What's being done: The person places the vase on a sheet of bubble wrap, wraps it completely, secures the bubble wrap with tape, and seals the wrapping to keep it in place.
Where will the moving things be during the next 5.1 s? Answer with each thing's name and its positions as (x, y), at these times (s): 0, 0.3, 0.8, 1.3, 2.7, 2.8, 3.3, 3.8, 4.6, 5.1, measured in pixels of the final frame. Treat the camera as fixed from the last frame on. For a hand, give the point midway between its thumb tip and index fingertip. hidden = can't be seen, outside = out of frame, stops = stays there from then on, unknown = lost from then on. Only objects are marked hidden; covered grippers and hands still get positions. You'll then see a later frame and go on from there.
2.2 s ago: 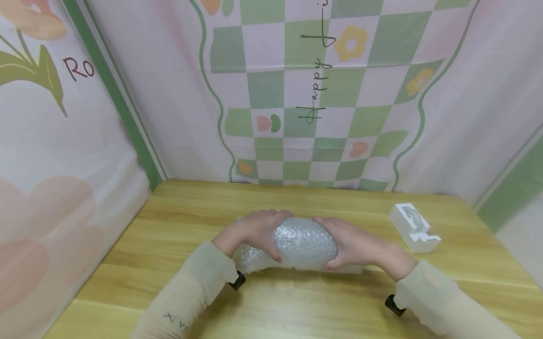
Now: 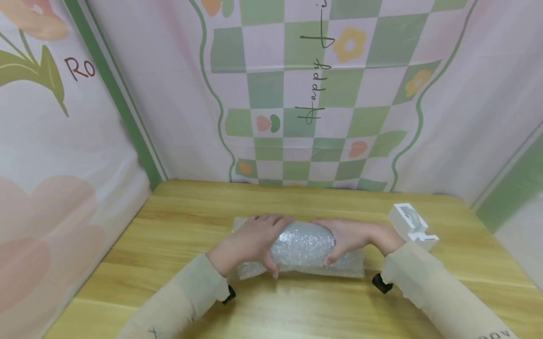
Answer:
left hand: (297, 246) (297, 245) (300, 245) (301, 244) (300, 241) (300, 240) (299, 240) (299, 238) (305, 235) (305, 236)

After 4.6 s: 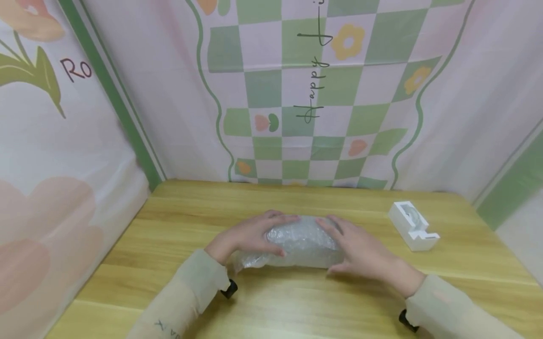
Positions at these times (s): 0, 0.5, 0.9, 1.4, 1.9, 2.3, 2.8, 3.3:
left hand: (305, 235) (304, 236) (306, 238) (307, 251) (301, 254) (303, 260) (305, 263) unknown
right hand: (332, 242) (333, 241) (335, 243) (333, 247) (336, 244) (335, 247) (347, 229) (405, 201)

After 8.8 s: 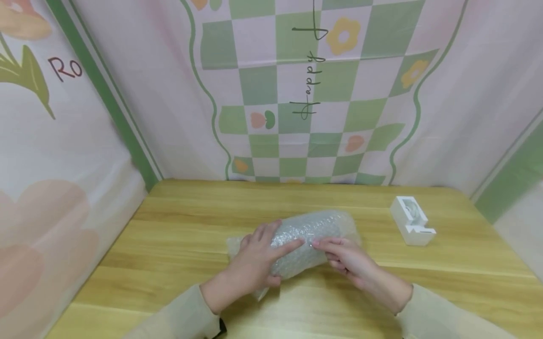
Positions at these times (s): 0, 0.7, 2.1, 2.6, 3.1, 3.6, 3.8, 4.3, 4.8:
right hand: (327, 247) (328, 252) (327, 254) (334, 255) (332, 257) (322, 245) (320, 243) (317, 238) (318, 239)

